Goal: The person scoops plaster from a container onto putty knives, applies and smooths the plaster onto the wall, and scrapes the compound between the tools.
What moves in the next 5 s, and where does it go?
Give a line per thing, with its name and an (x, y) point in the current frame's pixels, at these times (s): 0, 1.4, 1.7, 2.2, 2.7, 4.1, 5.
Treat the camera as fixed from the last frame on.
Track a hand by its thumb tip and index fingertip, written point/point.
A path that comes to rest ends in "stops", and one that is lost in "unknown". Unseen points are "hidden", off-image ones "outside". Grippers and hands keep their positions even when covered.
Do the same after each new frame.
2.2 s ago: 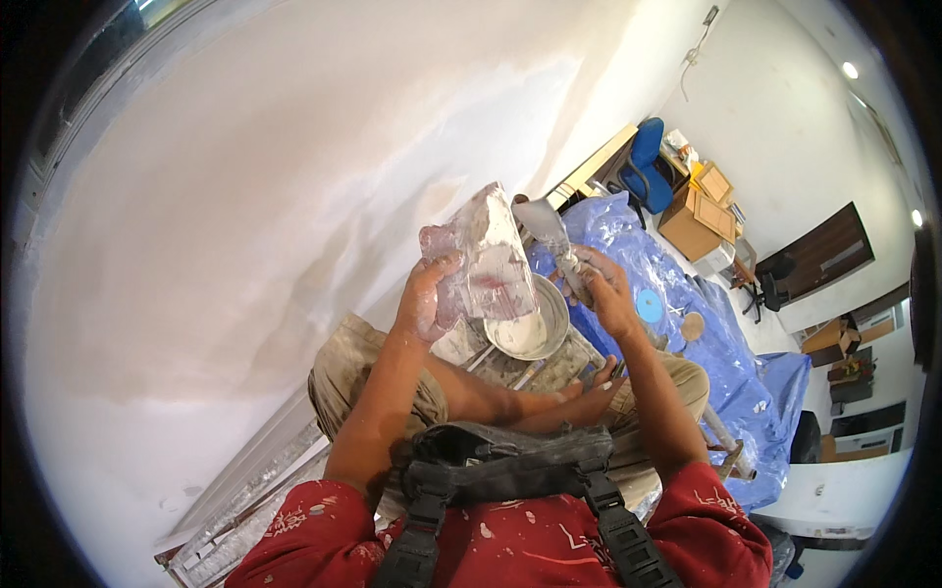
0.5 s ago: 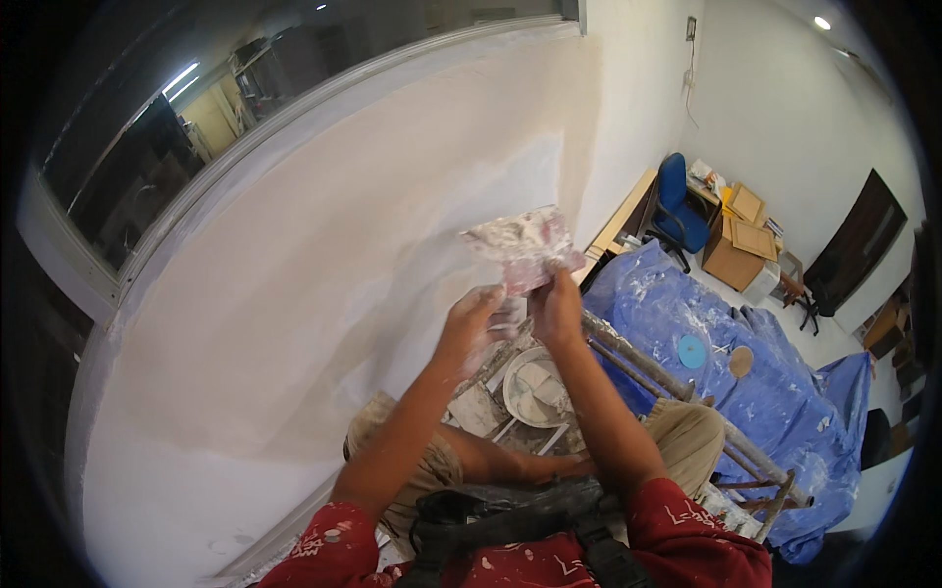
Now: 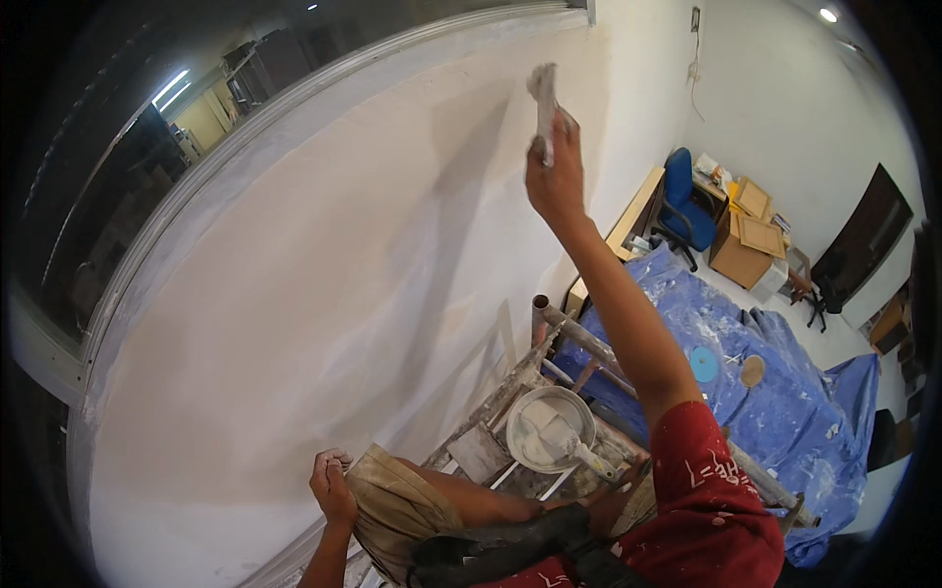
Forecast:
wide red plastic plaster spreader: (545, 106) (518, 132) (540, 76) (542, 98) (523, 157) (544, 86) (461, 156)
right hand: (539, 142)/(551, 107) (534, 163)/(525, 132) (557, 98)/(542, 75) (557, 137)/(534, 97) (549, 174)/(518, 146) (550, 106)/(546, 84) (492, 185)/(449, 163)

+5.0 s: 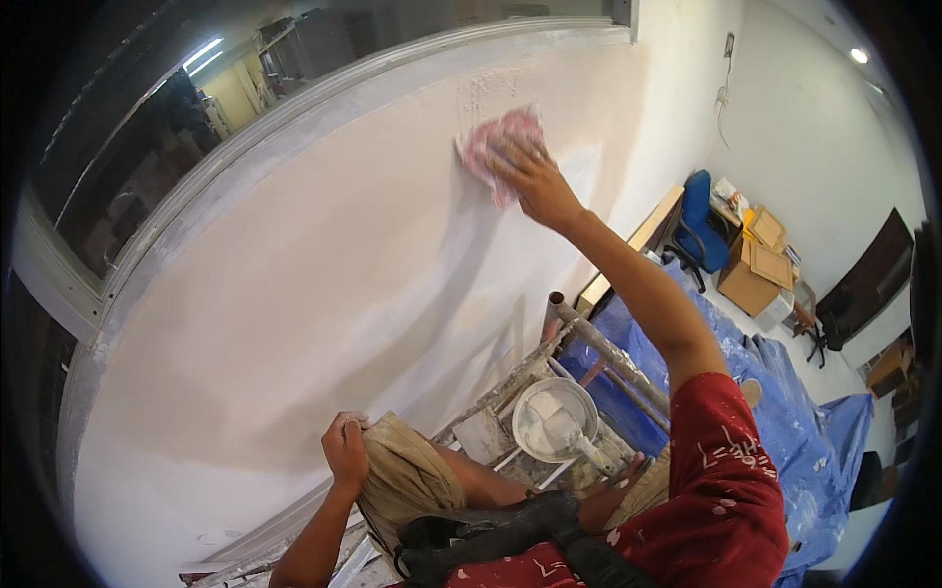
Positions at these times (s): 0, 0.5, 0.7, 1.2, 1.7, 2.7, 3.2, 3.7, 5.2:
wide red plastic plaster spreader: (499, 150) (522, 100) (399, 243) (493, 119) (552, 89) (497, 200) (375, 218) (454, 126) (464, 206)
right hand: (523, 181)/(488, 155) (523, 133)/(519, 102) (437, 245)/(417, 211) (505, 157)/(473, 128) (546, 128)/(546, 88) (523, 216)/(492, 190) (414, 243)/(397, 201) (476, 164)/(436, 139) (491, 227)/(456, 209)

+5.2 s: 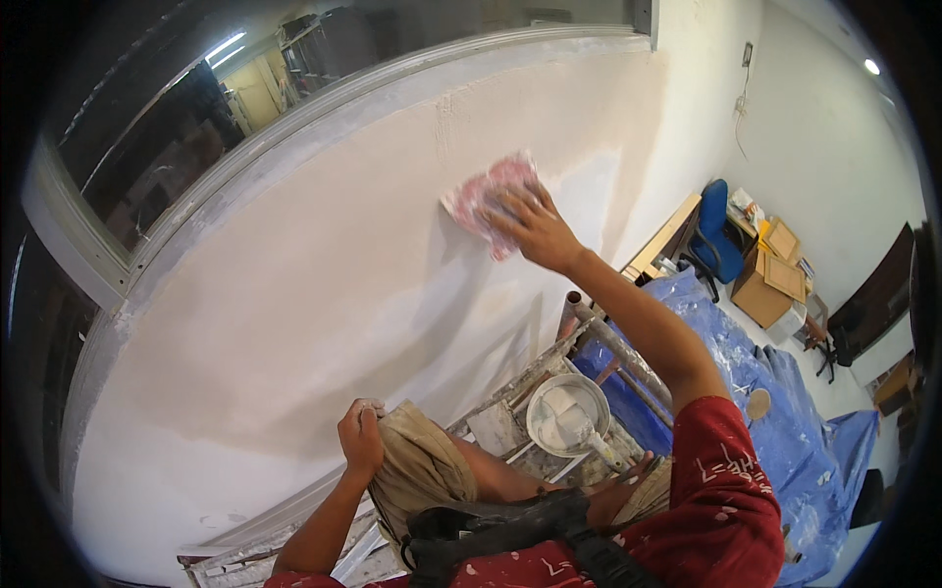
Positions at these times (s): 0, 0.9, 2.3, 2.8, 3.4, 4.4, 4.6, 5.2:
wide red plastic plaster spreader: (493, 200) (523, 187) (460, 177) (576, 96) (593, 213) (587, 153) (624, 91) (582, 102)
right hand: (518, 222)/(485, 202) (536, 228)/(526, 182) (483, 209)/(443, 186) (577, 123)/(576, 94) (606, 223)/(596, 229) (599, 174)/(592, 137) (624, 121)/(620, 91) (581, 139)/(579, 98)

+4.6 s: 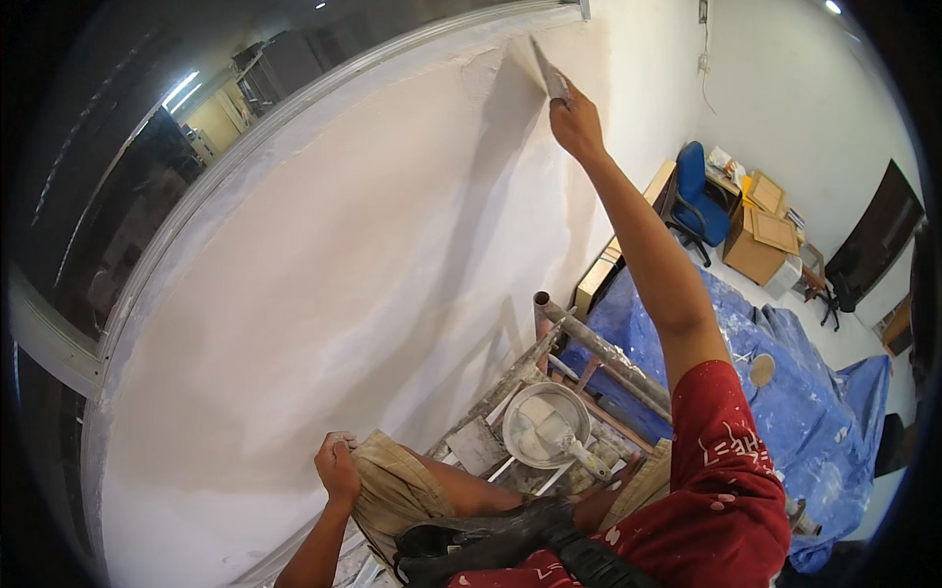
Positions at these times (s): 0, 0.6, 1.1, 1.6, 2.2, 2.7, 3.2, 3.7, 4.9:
wide red plastic plaster spreader: (551, 73) (498, 99) (527, 135) (364, 224) (463, 111) (522, 72) (565, 146) (529, 66) (605, 95)
right hand: (556, 107)/(547, 74) (506, 139)/(492, 95) (535, 156)/(523, 123) (404, 235)/(377, 198) (478, 151)/(448, 125) (521, 105)/(524, 72) (577, 169)/(564, 169) (543, 102)/(527, 68) (600, 119)/(600, 99)

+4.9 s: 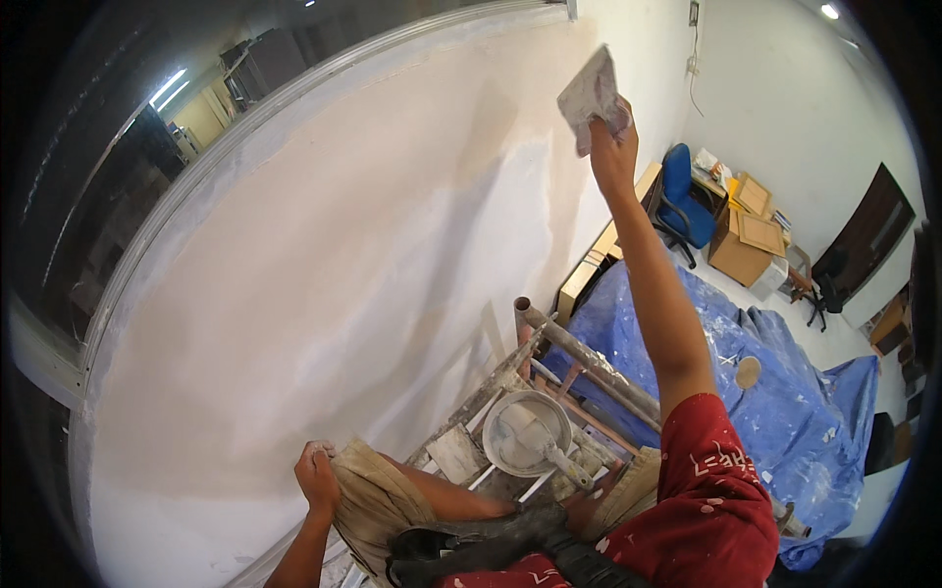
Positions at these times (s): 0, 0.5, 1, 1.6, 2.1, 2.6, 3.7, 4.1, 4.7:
wide red plastic plaster spreader: (592, 97) (528, 125) (513, 67) (505, 105) (530, 61) (563, 93) (462, 289) (511, 152) (540, 128)
left hand: (317, 451)/(329, 450) (320, 453)/(334, 452) (322, 450)/(336, 448) (321, 452)/(334, 450) (321, 452)/(335, 451) (320, 449)/(333, 448) (347, 445)/(346, 436) (454, 415)/(442, 395) (458, 418)/(443, 394)
right hand: (586, 122)/(587, 101) (546, 148)/(531, 117) (526, 101)/(525, 63) (517, 137)/(501, 103) (531, 94)/(529, 60) (561, 104)/(557, 97) (488, 293)/(469, 289) (518, 189)/(517, 152) (550, 154)/(537, 119)

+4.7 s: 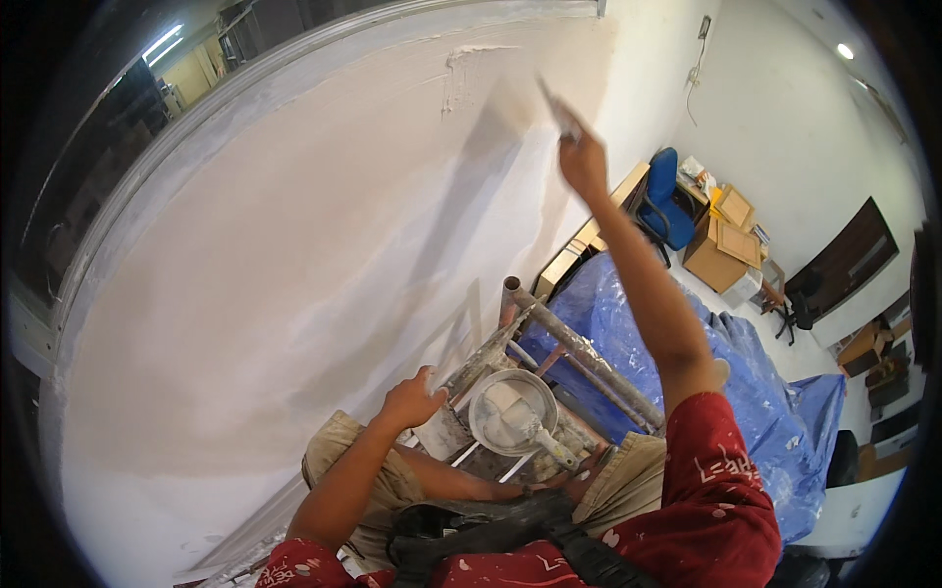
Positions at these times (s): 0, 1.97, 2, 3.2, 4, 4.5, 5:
wide red plastic plaster spreader: (559, 112) (581, 64) (577, 64) (426, 210) (209, 288) (450, 83) (572, 79)
right hand: (566, 138)/(557, 103) (587, 64)/(578, 62) (582, 64)/(572, 64) (447, 232)/(412, 206) (282, 304)/(235, 257) (461, 131)/(428, 90) (562, 104)/(562, 76)

